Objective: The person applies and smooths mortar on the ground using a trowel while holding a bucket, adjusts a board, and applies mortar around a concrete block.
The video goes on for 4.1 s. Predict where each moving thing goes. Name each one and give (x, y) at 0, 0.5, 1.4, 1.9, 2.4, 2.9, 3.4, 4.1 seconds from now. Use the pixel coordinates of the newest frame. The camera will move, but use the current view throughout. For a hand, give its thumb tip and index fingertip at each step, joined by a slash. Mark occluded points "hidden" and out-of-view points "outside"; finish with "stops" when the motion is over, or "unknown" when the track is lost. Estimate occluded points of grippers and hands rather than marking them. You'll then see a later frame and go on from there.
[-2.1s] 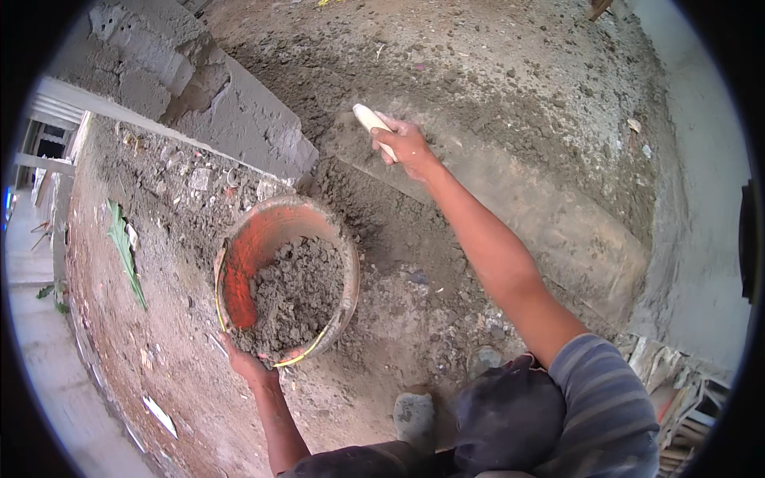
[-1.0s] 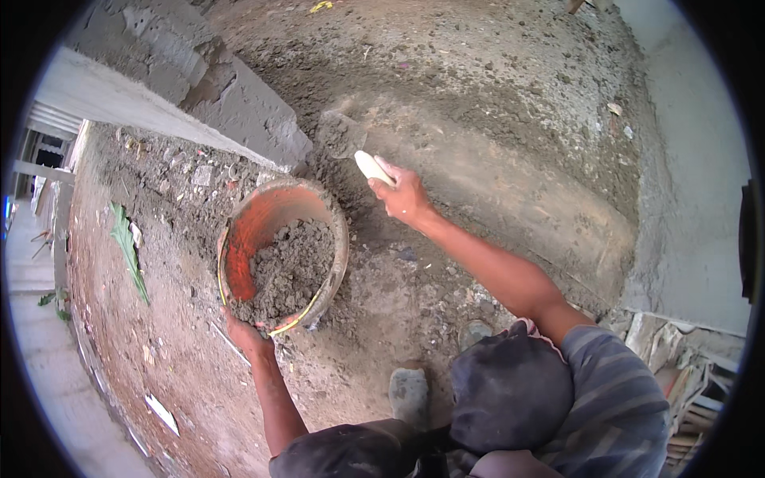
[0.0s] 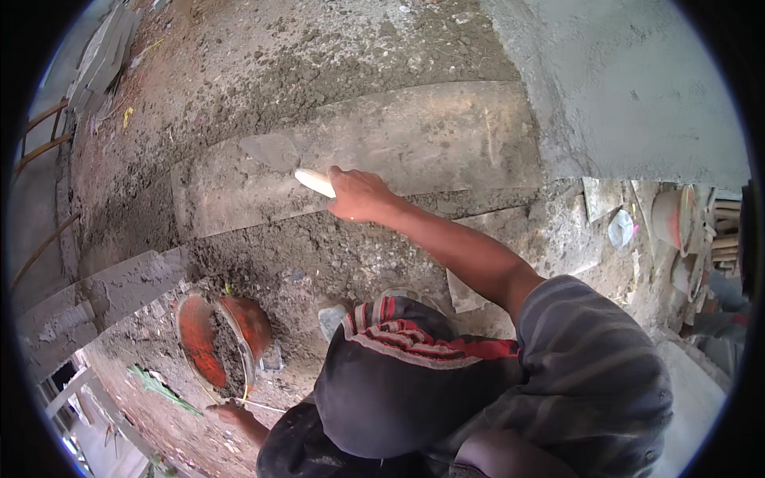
trowel with cream handle: (294, 167) (454, 242) (465, 210) (371, 134) (412, 48) (335, 169) (167, 159) (184, 224)
long flat gray board: (365, 146) (365, 146) (325, 140) (318, 149) (309, 154) (280, 162) stops
left hand: (207, 395)/(218, 398) (237, 238)/(250, 238) (225, 188)/(237, 198) (223, 195)/(229, 205) (248, 198)/(263, 197) (333, 233)/(344, 232) (130, 365)/(121, 364) (104, 334)/(103, 334)
right hand: (352, 201)/(355, 186) (482, 286)/(488, 273) (496, 274)/(501, 255) (434, 135)/(423, 104) (470, 133)/(464, 108) (367, 180)/(375, 173) (187, 159)/(184, 149) (194, 219)/(187, 216)

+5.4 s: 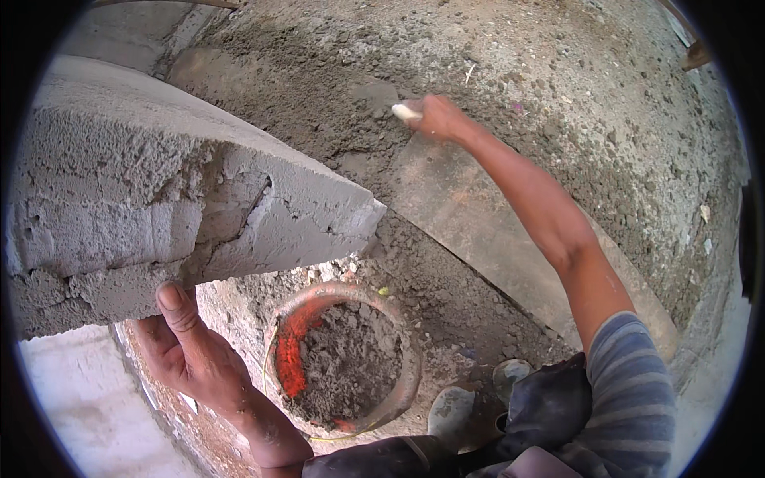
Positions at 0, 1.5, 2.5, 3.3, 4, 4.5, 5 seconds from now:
trowel with cream handle: (392, 105) (418, 97) (506, 212) (354, 96) (303, 117) (305, 122) (322, 142)
left hand: (159, 292)/(143, 266) (168, 280)/(167, 261) (155, 255)/(154, 248) (157, 306)/(156, 290) (153, 314)/(157, 296) (155, 311)/(157, 290) (160, 300)/(158, 279)
right hand: (409, 123)/(405, 111) (450, 121)/(445, 99) (556, 246)/(540, 212) (364, 106)/(367, 103) (332, 117)/(325, 115) (334, 126)/(329, 122) (334, 154)/(334, 151)

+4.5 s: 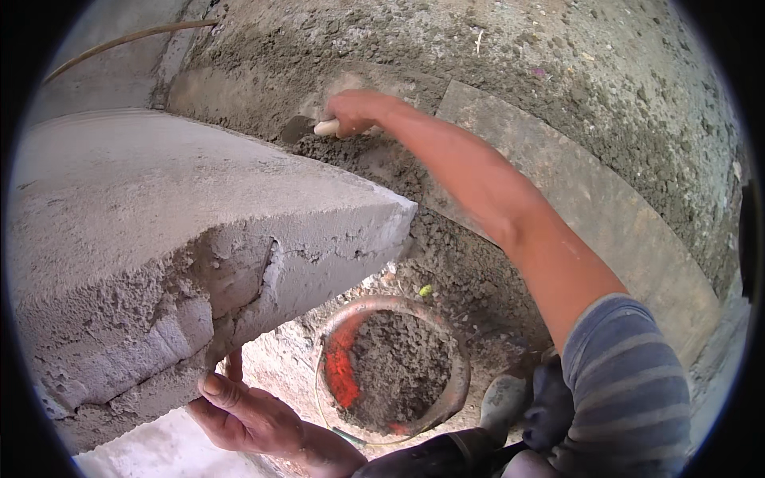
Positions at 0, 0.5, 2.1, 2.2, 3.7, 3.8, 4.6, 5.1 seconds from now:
trowel with cream handle: (313, 127) (336, 143) (388, 159) (389, 158) (606, 315) (608, 334) outside outside
left hand: (195, 382)/(193, 352) (197, 372)/(192, 341) (202, 355)/(202, 323) (202, 356)/(202, 324) outside outside outside (367, 435)/(368, 414)
right hand: (345, 124)/(339, 120) (351, 154)/(351, 150) (402, 160)/(400, 156) (408, 159)/(403, 154) (592, 374)/(597, 364) (591, 390)/(596, 380) outside outside

